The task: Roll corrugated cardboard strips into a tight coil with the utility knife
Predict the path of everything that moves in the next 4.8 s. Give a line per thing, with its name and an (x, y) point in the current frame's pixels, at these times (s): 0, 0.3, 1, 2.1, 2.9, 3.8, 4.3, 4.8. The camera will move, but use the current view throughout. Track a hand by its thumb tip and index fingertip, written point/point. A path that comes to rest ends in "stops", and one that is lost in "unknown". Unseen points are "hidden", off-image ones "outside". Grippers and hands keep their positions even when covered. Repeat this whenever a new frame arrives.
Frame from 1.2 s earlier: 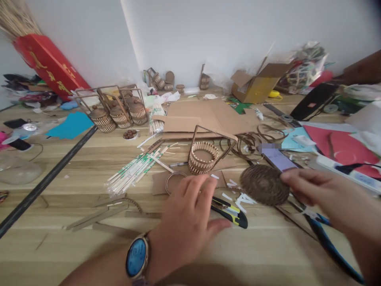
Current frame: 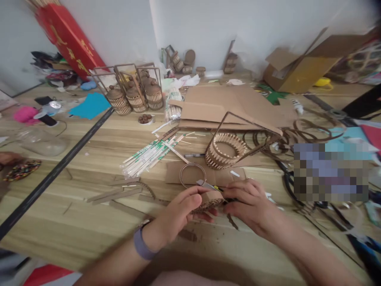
coiled corrugated cardboard disc: (210, 201) (211, 207) (215, 216) (206, 221) (214, 227) (218, 224) (221, 217) (225, 209)
left hand: (203, 195)/(214, 196) (210, 206)/(218, 201) (217, 213)/(223, 212) (226, 235)/(224, 216) (227, 259)/(223, 216) (225, 227)/(221, 211) (214, 217)/(212, 212) (209, 205)/(205, 204)
right hand: (232, 205)/(223, 213) (261, 209)/(243, 205) (233, 225)/(218, 207) (228, 221)/(214, 222) (233, 232)/(223, 220) (231, 221)/(227, 225) (238, 223)/(228, 215) (244, 218)/(240, 219)

